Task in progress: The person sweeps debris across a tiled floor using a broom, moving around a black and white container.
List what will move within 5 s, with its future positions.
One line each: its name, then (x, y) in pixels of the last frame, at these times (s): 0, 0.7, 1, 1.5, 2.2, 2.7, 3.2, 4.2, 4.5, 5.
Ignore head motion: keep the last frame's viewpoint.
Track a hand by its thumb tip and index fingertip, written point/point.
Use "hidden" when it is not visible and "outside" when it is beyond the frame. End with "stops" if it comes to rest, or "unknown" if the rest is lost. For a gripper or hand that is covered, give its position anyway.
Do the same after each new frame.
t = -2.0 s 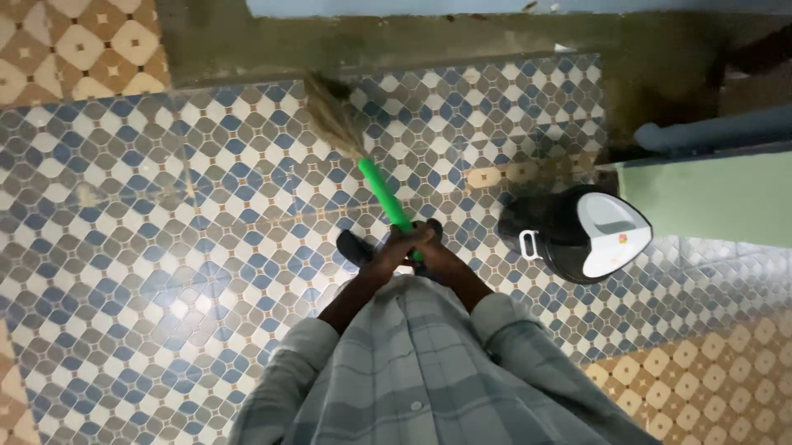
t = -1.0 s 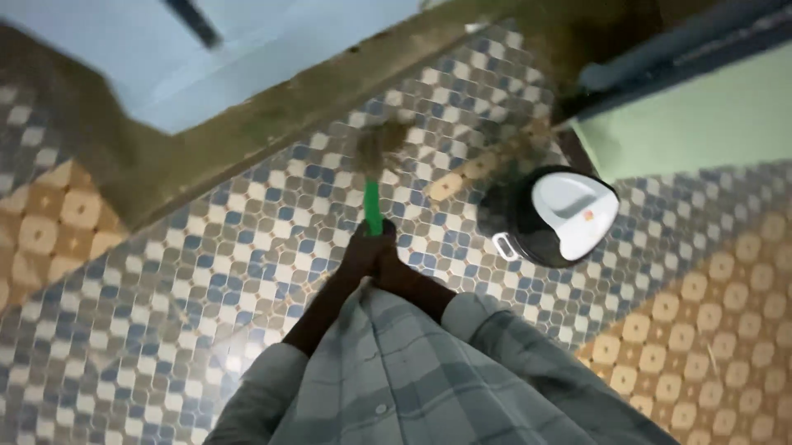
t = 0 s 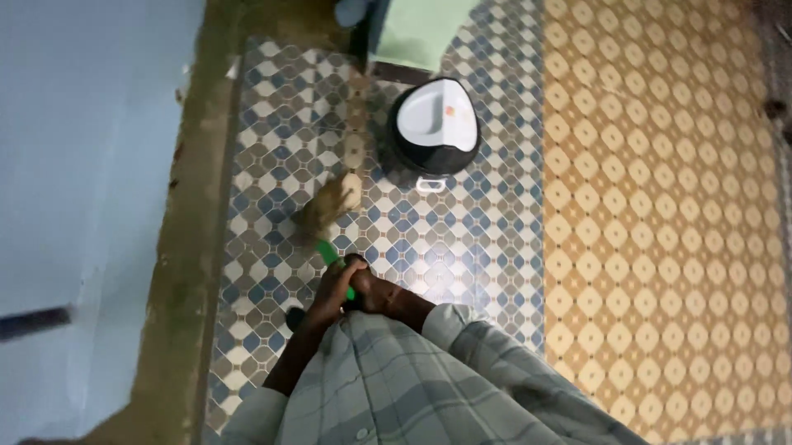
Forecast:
grass broom with green handle: (325, 248) (352, 258) (313, 282) (344, 263) (353, 292) (352, 292) (351, 287) (332, 276) (350, 278) (339, 284)
left hand: (357, 263)/(361, 266) (355, 309)/(361, 303) (342, 317)/(344, 322) (378, 319)/(357, 290) (367, 330)/(352, 318) (350, 322)/(346, 329) (339, 314)/(342, 325) (353, 309)/(345, 307) (354, 311)/(355, 307) (346, 318)/(360, 311)
right hand: (347, 301)/(339, 283) (347, 336)/(349, 317) (341, 351)/(341, 331) (364, 347)/(360, 346) (350, 351)/(346, 350) (343, 335)/(338, 337) (339, 344)/(331, 331) (352, 376)/(331, 345) (335, 346)/(344, 317) (322, 338)/(316, 325)

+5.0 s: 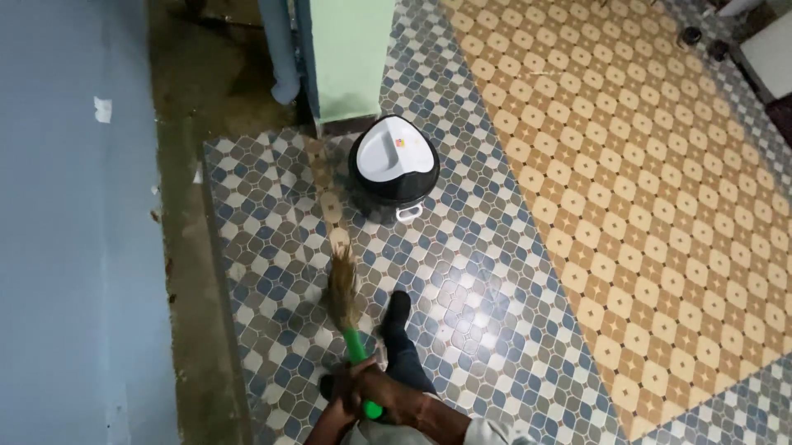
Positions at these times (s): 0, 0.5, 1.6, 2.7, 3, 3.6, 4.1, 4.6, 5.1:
grass broom with green handle: (351, 335) (327, 338) (328, 343) (337, 350) (344, 347) (355, 348) (359, 346) (361, 320) (383, 271)
left hand: (368, 366)/(380, 354) (353, 349)/(354, 357) (362, 352)/(368, 367) (357, 361)/(363, 367) (361, 356)/(369, 364) (369, 364)/(377, 354) (385, 374)/(380, 351) (387, 356)/(396, 348) (392, 300)/(398, 310)
right hand: (352, 393)/(342, 383) (357, 385)/(349, 379) (352, 400)/(336, 387) (371, 428)/(355, 415) (394, 427)/(359, 405) (411, 434)/(364, 413) (413, 429)/(372, 412) (382, 376)/(379, 379) (382, 319)/(386, 307)

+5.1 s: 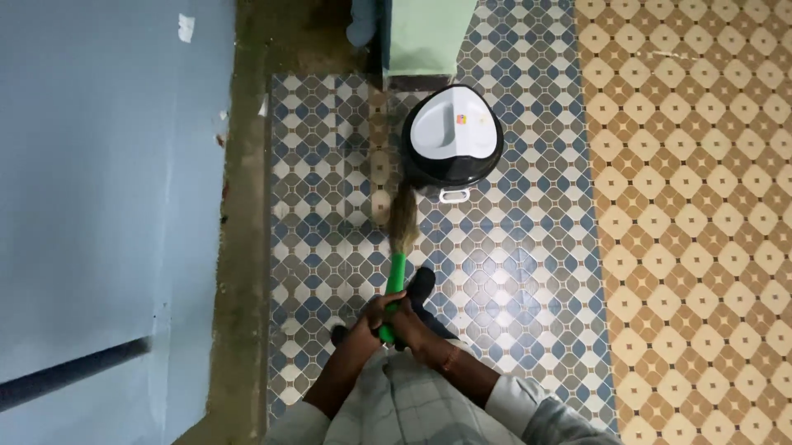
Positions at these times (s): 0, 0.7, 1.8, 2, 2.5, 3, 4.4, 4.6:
grass broom with green handle: (397, 261) (410, 245) (269, 237) (248, 227) (326, 211) (260, 213) (287, 178) (316, 180)
left hand: (402, 290)/(406, 300) (400, 275)/(406, 271) (296, 273)/(296, 267) (305, 278)/(299, 269) (310, 270)/(316, 253) (300, 271)/(276, 250) (317, 256)/(297, 226) (329, 267)/(315, 232)
right hand: (378, 316)/(388, 302) (412, 252)/(413, 252) (285, 273)/(280, 264) (281, 280)/(275, 264) (318, 254)/(319, 248) (325, 265)/(320, 261) (310, 238)/(305, 241) (312, 244)/(308, 248)

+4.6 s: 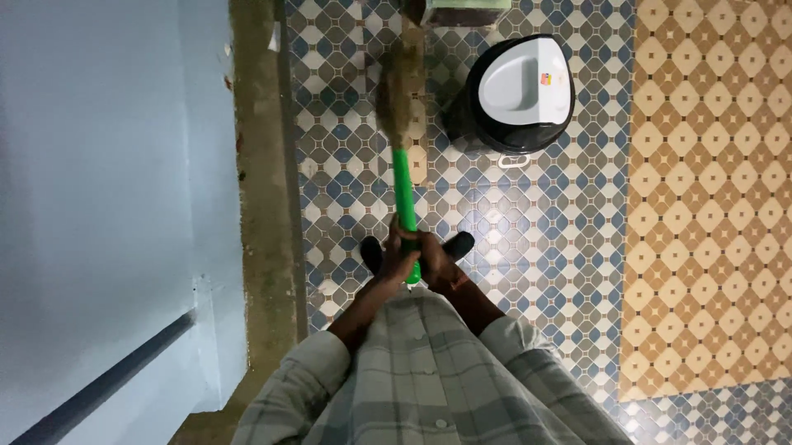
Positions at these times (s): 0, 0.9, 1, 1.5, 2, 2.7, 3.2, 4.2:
grass broom with green handle: (400, 158) (388, 61) (384, 54) (428, 67) (374, 80) (414, 101) (391, 178) (454, 216)
left hand: (416, 254)/(397, 215) (434, 136)/(407, 116) (446, 134)/(412, 115) (435, 139)/(419, 122) (429, 133)/(407, 126) (430, 160)/(420, 153) (411, 223)/(407, 221) (450, 245)/(446, 248)
right hand: (403, 232)/(394, 235) (420, 130)/(405, 122) (434, 129)/(417, 117) (424, 130)/(417, 121) (420, 128)/(407, 122) (413, 147)/(408, 139) (394, 214)/(388, 214) (442, 236)/(433, 241)

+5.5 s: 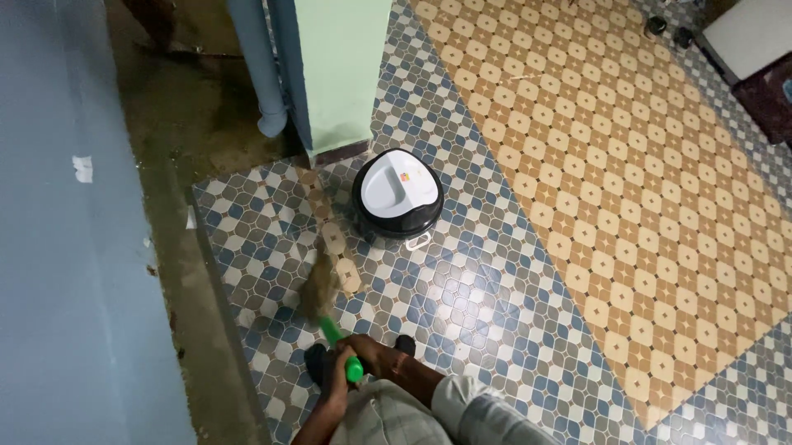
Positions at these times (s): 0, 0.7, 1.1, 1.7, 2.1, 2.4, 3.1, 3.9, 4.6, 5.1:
grass broom with green handle: (328, 325) (349, 299) (335, 323) (351, 311) (415, 313) (358, 319) (311, 326) (370, 304) (321, 315) (364, 337)
left hand: (347, 346)/(351, 350) (365, 345)/(360, 338) (344, 349)/(347, 355) (337, 339)/(339, 336) (371, 346)/(371, 349) (360, 340)/(361, 341) (341, 325)/(343, 329) (366, 339)/(373, 338) (350, 332)/(353, 330) (375, 371)/(379, 363)
right hand: (339, 344)/(337, 350) (354, 339)/(350, 336) (338, 343)/(334, 352) (410, 348)/(402, 336) (396, 364)/(399, 346) (354, 338)/(345, 349) (353, 363)/(343, 345) (354, 356)/(358, 338) (365, 390)/(357, 350) (361, 386)/(359, 378)

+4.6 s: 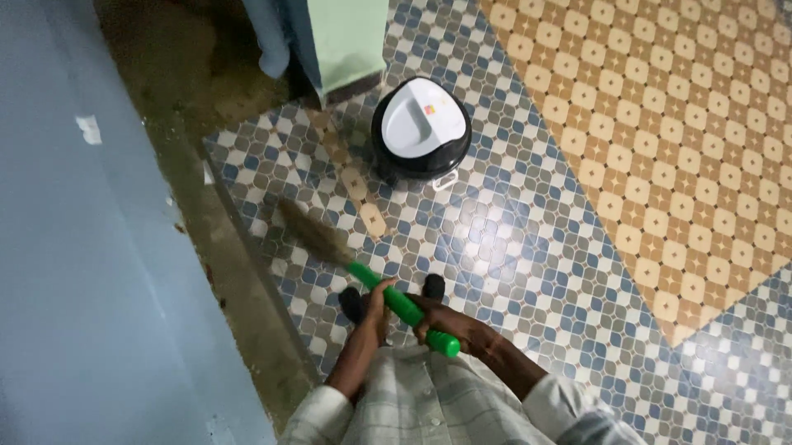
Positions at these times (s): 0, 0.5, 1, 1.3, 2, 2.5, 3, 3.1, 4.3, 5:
grass broom with green handle: (359, 269) (403, 288) (457, 302) (483, 309) (432, 319) (481, 306) (422, 315) (427, 320) (463, 311) (428, 318)
left hand: (388, 283)/(390, 281) (417, 320)/(420, 312) (497, 356)/(495, 343) (501, 358)/(498, 342) (461, 337)/(455, 341) (477, 330)/(476, 335) (446, 336)/(442, 335) (450, 332)/(446, 329) (483, 345)/(472, 340) (463, 324)/(461, 329)
right hand: (417, 341)/(402, 302) (407, 334)/(403, 327) (498, 354)/(492, 361) (492, 365)/(487, 345) (508, 385)/(480, 357) (480, 354)/(475, 345) (472, 369)/(450, 343) (488, 369)/(461, 339) (459, 337)/(454, 346) (520, 372)/(483, 344)

